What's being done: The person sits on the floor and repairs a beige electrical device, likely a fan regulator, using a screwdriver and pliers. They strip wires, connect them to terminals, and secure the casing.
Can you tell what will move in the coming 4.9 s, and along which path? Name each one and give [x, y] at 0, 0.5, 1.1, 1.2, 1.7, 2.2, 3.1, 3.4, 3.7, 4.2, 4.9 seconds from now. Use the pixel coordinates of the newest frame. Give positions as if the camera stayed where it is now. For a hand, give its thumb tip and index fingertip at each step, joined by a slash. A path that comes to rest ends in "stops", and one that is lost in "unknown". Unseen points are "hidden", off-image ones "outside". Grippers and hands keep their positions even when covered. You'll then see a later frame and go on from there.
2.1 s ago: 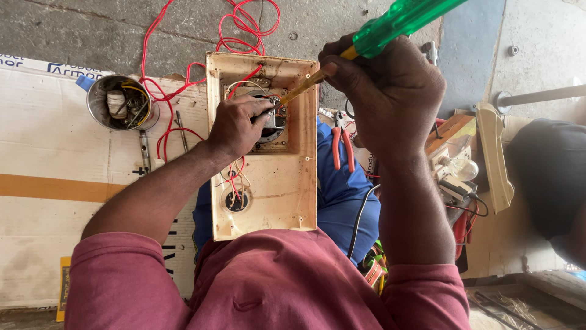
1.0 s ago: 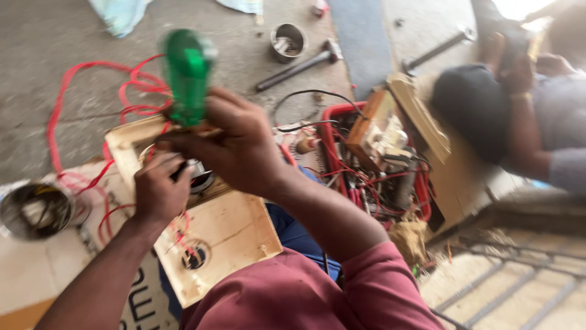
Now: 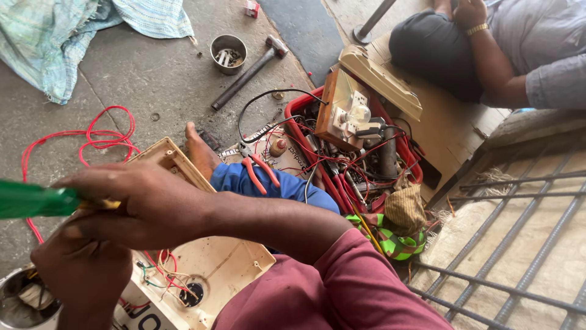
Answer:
beige mixer casing with motor and red cord: [174, 243] [174, 243] [174, 243] [174, 243] [174, 243] [174, 243] [169, 244] [168, 242] [167, 243] [161, 249] [157, 237]
green-handled screwdriver: [60, 202] [42, 177] [96, 178] [93, 184] [86, 183] [89, 184] outside outside outside outside [345, 194]
left hand: [118, 221]/[115, 214] [104, 211]/[103, 204] [139, 209]/[118, 199] [135, 206]/[126, 197] [139, 207]/[124, 184] [143, 204]/[131, 184] [159, 214]/[140, 199] [159, 212]/[138, 199] [156, 213]/[138, 197] [147, 216]/[132, 201] [139, 219]/[123, 202]
right hand: [76, 231]/[63, 193] [83, 211]/[63, 172] [105, 209]/[101, 179] [96, 215]/[90, 169] [75, 196]/[34, 175] [90, 199]/[35, 180] [28, 236]/[16, 180] [52, 214]/[35, 165] [50, 214]/[24, 162] [69, 204]/[14, 127] [339, 194]/[336, 173]

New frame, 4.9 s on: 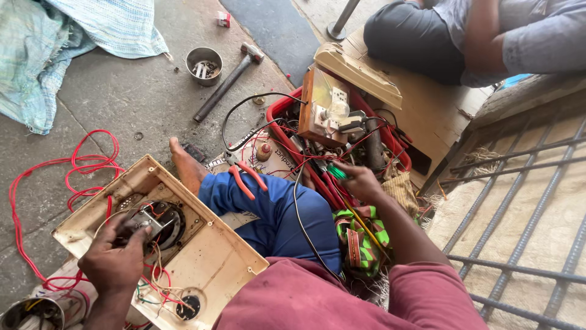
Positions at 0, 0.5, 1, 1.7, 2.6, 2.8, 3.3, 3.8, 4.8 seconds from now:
beige mixer casing with motor and red cord: [163, 246] [163, 248] [169, 234] [166, 244] [171, 247] stops
green-handled screwdriver: [344, 182] [339, 191] [338, 176] [331, 177] [373, 126] [359, 75] [38, 213] [25, 213] outside
left hand: [143, 230]/[125, 216] [145, 224]/[136, 211] [132, 232]/[116, 221] [151, 219]/[142, 205] [153, 219]/[139, 208] [158, 219]/[141, 208] [160, 217]/[144, 208] [163, 217]/[149, 209] [162, 219]/[148, 210]
right hand: [339, 183]/[333, 162] [334, 185]/[334, 175] [235, 160]/[240, 158] [331, 173]/[336, 167] [373, 123]/[368, 124] [360, 79]/[359, 67] [103, 178]/[80, 112] [90, 184]/[64, 101] [63, 198]/[21, 142]

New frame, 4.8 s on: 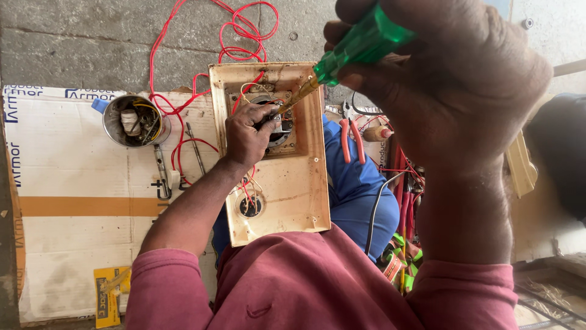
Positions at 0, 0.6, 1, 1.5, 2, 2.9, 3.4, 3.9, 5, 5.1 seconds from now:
beige mixer casing with motor and red cord: [271, 152] [270, 149] [272, 148] [283, 150] [270, 148] [294, 136] [296, 137] [295, 135] [298, 129] [293, 136]
green-handled screwdriver: [334, 66] [341, 46] [521, 51] [437, 204] [431, 207] [415, 215] stops
red-handled pliers: [351, 136] [351, 136] [351, 136] [351, 136] [351, 129] [349, 142] [339, 143] [337, 145] [338, 128] [337, 139]
left hand: [277, 122]/[275, 107] [276, 120]/[272, 103] [272, 118]/[275, 100] [251, 122]/[239, 99] [239, 143]/[232, 128] [289, 119]/[287, 98] [300, 128]/[290, 94] [302, 126]/[289, 91] [305, 143]/[291, 106] [303, 144]/[291, 107]
right hand: [356, 58]/outside [338, 61]/outside [495, 78]/[555, 26] [435, 208]/[438, 193] [341, 150]/[350, 151] [339, 185]/[340, 179] [329, 185]/[330, 181] [332, 187]/[332, 180] [317, 176]/[319, 184] [325, 186]/[326, 187]

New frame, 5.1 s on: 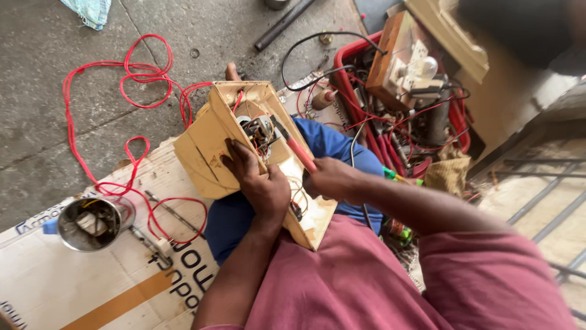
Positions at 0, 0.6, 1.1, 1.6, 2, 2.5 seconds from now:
beige mixer casing with motor and red cord: [255, 160] [254, 162] [254, 160] [253, 160] [259, 157] [241, 170]
red-handled pliers: [293, 145] [296, 155] [295, 155] [294, 154] [305, 152] [389, 140]
left hand: [267, 163]/[236, 139] [268, 166]/[236, 142] [268, 164]/[236, 139] [270, 164]/[236, 139] [265, 160]/[235, 135] [200, 192]/[180, 166]
right hand: [308, 188]/[310, 187] [312, 185]/[314, 156] [312, 190]/[315, 165] [312, 191]/[317, 168] [319, 185]/[320, 158] [385, 160]/[369, 145]

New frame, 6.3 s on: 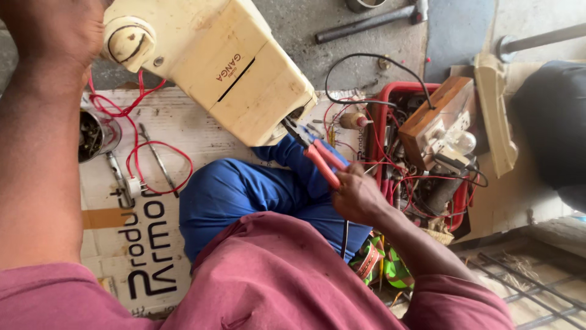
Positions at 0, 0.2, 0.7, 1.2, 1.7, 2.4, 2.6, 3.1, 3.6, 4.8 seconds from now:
beige mixer casing with motor and red cord: hidden [209, 52] [257, 64] [194, 78] [203, 113] [211, 140] [210, 143] [220, 134] [170, 97] [256, 113]
red-handled pliers: [314, 151] [313, 161] [371, 193] [414, 200] [409, 203] stops
small dark motor part: hidden hidden hidden hidden hidden [324, 122] [330, 116] [349, 88] [335, 67] [252, 77]
right hand: [334, 206]/[327, 197] [338, 211]/[322, 209] [386, 238]/[369, 217] [406, 223]/[405, 214] [411, 195]/[415, 194] [318, 126]/[325, 121] [325, 117]/[331, 114] [357, 92]/[357, 70] [339, 74]/[333, 57] [249, 82]/[244, 73]

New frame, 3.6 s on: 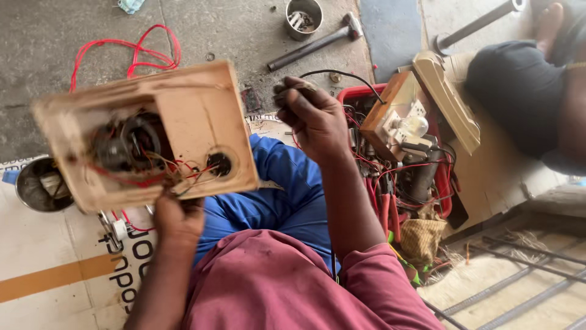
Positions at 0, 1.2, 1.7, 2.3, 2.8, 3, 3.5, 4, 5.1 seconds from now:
beige mixer casing with motor and red cord: [151, 136] [232, 141] [236, 145] [237, 152] [240, 153] [240, 152] [242, 152] [242, 152] [237, 153]
small dark motor part: [293, 92] [226, 110] [217, 118] [210, 127] [216, 129] stops
left hand: [173, 174]/[177, 167] [187, 118]/[192, 122] [189, 130]/[191, 124] [197, 138]/[204, 133] [200, 140]/[208, 131] [201, 140]/[210, 133] [199, 137]/[206, 131] [199, 140]/[207, 131] [202, 145]/[206, 136]
right hand: [296, 96]/[289, 83] [223, 114]/[219, 107] [216, 121]/[214, 117] [217, 129]/[213, 128] [226, 129]/[223, 129] [229, 132]/[225, 129] [231, 138]/[223, 134] [233, 138]/[223, 132] [226, 136]/[225, 128]

